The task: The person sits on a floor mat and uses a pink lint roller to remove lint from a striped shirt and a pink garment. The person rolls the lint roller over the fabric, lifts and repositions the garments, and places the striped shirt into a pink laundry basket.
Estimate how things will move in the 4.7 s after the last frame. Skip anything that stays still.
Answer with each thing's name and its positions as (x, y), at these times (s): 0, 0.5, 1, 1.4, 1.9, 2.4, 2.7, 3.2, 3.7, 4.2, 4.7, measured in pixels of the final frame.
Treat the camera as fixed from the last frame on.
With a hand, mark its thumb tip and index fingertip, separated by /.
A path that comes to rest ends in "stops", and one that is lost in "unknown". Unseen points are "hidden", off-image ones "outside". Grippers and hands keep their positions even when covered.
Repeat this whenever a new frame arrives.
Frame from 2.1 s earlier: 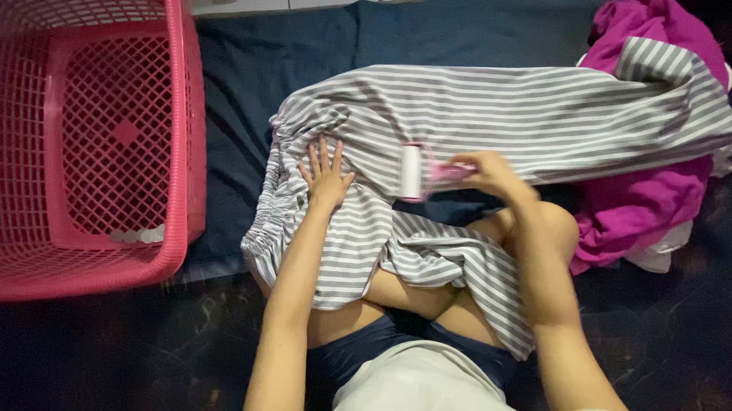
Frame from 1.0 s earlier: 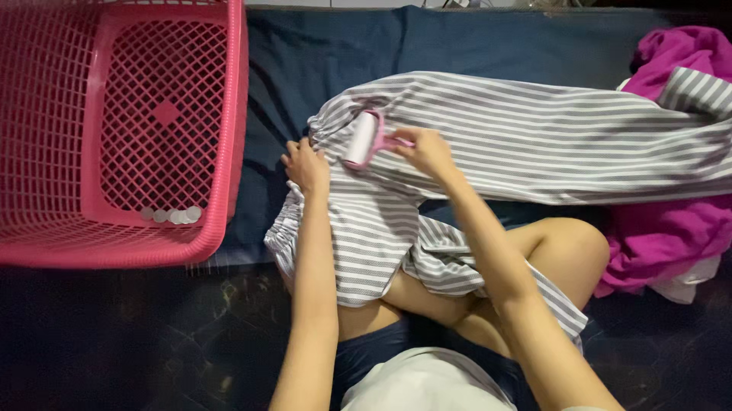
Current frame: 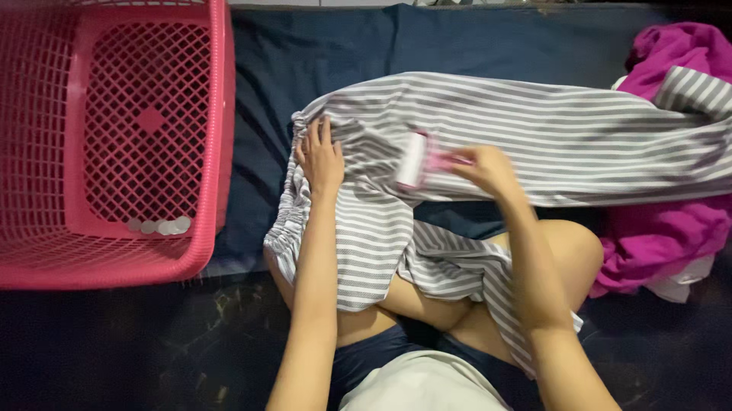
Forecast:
pink lint roller: (424, 160) (438, 143) (422, 135) (414, 142) (360, 117) (435, 139) (378, 78) (467, 163) (490, 52) (429, 141) (419, 106)
left hand: (338, 144)/(326, 118) (329, 144)/(322, 119) (340, 153)/(324, 127) (329, 143)/(322, 124) (335, 147)/(324, 126) (332, 146)/(316, 121) (343, 162)/(335, 128) (388, 169)/(378, 128) (387, 186)/(379, 135) (388, 186)/(364, 127) (390, 189)/(357, 130)
right hand: (444, 168)/(442, 156) (456, 154)/(459, 141) (439, 143)/(442, 131) (424, 153)/(432, 138) (378, 127)/(381, 113) (445, 146)/(457, 134) (389, 92)/(393, 84) (464, 194)/(479, 168) (481, 79)/(500, 56) (416, 177)/(429, 153) (419, 138)/(422, 121)

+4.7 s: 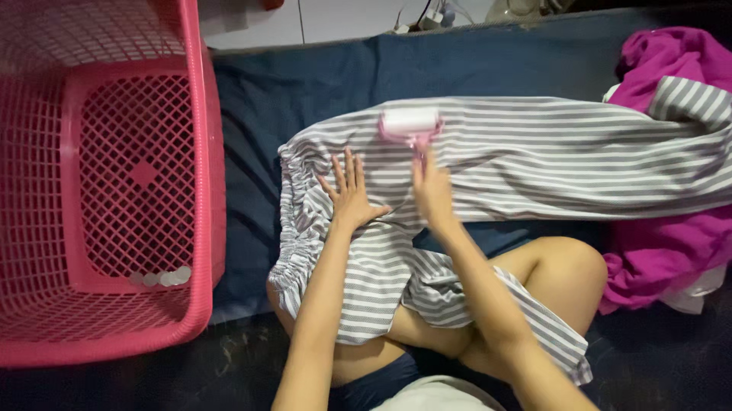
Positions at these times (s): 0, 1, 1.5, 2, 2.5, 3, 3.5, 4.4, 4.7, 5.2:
pink lint roller: (413, 129) (394, 204) (343, 92) (324, 131) (422, 211) (469, 96) (493, 132) (607, 242) (606, 253) (606, 253)
grey and white striped pants: (406, 188) (406, 188) (406, 188) (406, 188) (406, 188) (406, 188) (406, 188) (406, 188) (406, 188) (428, 185)
left hand: (391, 211)/(354, 155) (365, 216)/(322, 172) (371, 224)/(325, 176) (363, 189)/(332, 168) (372, 219)/(327, 170) (367, 218)/(322, 170) (367, 219)/(321, 171) (366, 205)/(329, 161) (373, 219)/(364, 179) (349, 217)/(353, 205)
right hand: (416, 161)/(418, 144) (398, 242)/(399, 212) (350, 118)/(350, 98) (330, 165)/(327, 140) (424, 250)/(428, 224) (465, 135)/(473, 113) (480, 166)/(500, 140) (610, 268)/(642, 254) (542, 217)/(553, 192) (475, 227)/(507, 201)

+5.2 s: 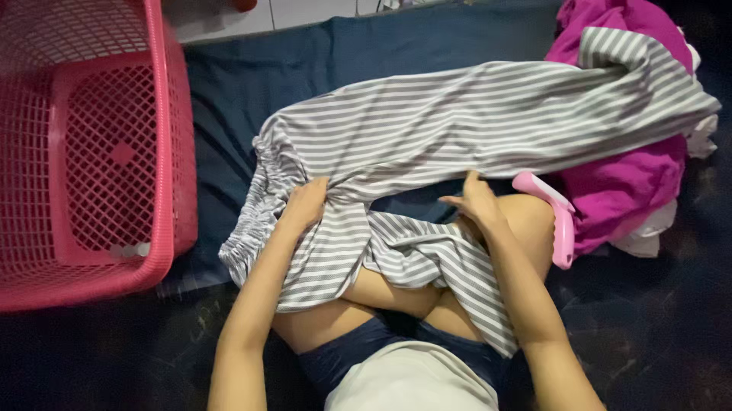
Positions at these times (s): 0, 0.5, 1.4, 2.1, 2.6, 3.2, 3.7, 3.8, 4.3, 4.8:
pink lint roller: (555, 209) (555, 209) (555, 209) (555, 209) (555, 209) (555, 209) (555, 209) (555, 209) (555, 209) (552, 166)
grey and white striped pants: (395, 162) (373, 116) (375, 127) (361, 134) (373, 117) (377, 118) (376, 126) (380, 125) (378, 131) (368, 124)
left hand: (319, 195)/(323, 184) (259, 125)/(260, 116) (249, 188)/(250, 160) (289, 180)/(294, 168) (271, 175)/(269, 150) (298, 169)/(298, 168) (339, 210)/(347, 192) (334, 209)/(344, 194) (330, 203)/(321, 201) (332, 197)/(333, 184)
right hand: (443, 200)/(472, 173) (456, 103)/(457, 100) (535, 143)/(526, 125) (497, 160)/(489, 155) (461, 132)/(456, 113) (502, 144)/(493, 129) (460, 168)/(457, 162) (443, 194)/(441, 184) (456, 189)/(460, 181) (546, 193)/(564, 179)

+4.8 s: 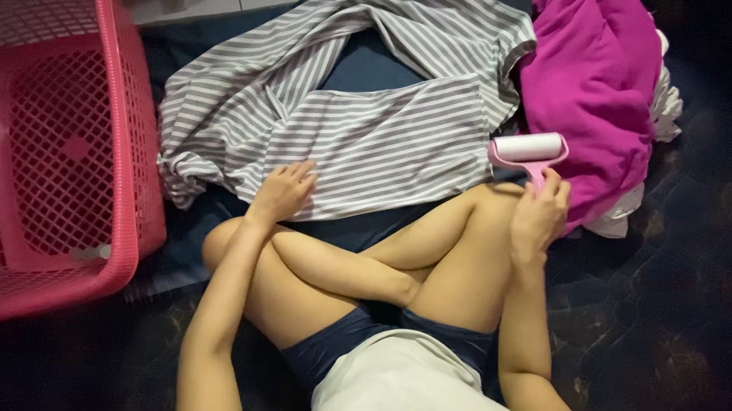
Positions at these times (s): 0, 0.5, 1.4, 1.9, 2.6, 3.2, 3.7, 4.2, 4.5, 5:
pink lint roller: (531, 156) (445, 132) (400, 169) (412, 66) (359, 121) (388, 180) (361, 154) (370, 177) (363, 152) (389, 51)
left hand: (311, 191)/(312, 177) (339, 202)/(327, 147) (338, 178)/(320, 140) (335, 180)/(288, 131) (334, 187)/(290, 129) (330, 169)/(312, 123) (320, 148)/(306, 109) (313, 101)/(311, 99) (308, 128)/(301, 116) (347, 211)/(316, 160)
right hand: (525, 183)/(541, 169) (443, 156)/(448, 141) (392, 205)/(400, 183) (414, 79)/(424, 60) (359, 153)/(365, 138) (388, 211)/(395, 194) (368, 193)/(378, 169) (376, 209)/(384, 188) (369, 183)/(376, 164) (394, 93)/(403, 78)

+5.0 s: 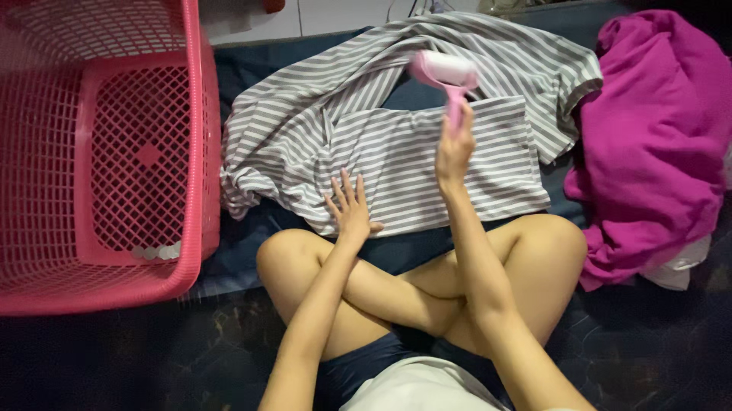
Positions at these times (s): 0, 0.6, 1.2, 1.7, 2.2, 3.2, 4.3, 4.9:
pink lint roller: (448, 79) (480, 154) (461, 132) (496, 191) (467, 198) (424, 175) (559, 164) (560, 103)
left hand: (383, 229)/(358, 177) (412, 229)/(415, 189) (362, 182)/(356, 153) (399, 214)/(384, 173) (400, 222)/(385, 172) (399, 232)/(371, 170) (401, 234)/(373, 171) (393, 232)/(379, 172)
right hand: (447, 119)/(458, 105) (469, 180)/(486, 166) (483, 175)/(479, 149) (515, 188)/(509, 186) (488, 198)/(481, 192) (442, 172)/(444, 172) (572, 164)/(591, 154) (567, 143)/(563, 134)

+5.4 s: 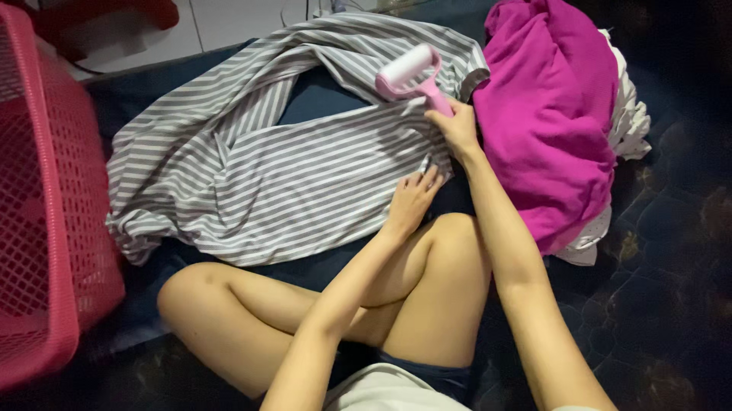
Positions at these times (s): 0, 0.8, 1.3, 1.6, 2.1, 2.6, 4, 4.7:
pink lint roller: (415, 79) (409, 72) (390, 182) (431, 170) (484, 157) (358, 224) (332, 178) (455, 118)
left hand: (430, 193)/(436, 177) (474, 209)/(481, 201) (338, 215)/(331, 194) (346, 214)/(324, 191) (350, 216)/(322, 191) (335, 216)/(322, 192) stops
right hand: (428, 113)/(428, 108) (426, 106)/(430, 82) (414, 189)/(403, 170) (452, 171)/(445, 154) (505, 164)/(503, 144) (377, 226)/(368, 214) (358, 178)/(350, 163) (481, 132)/(485, 109)

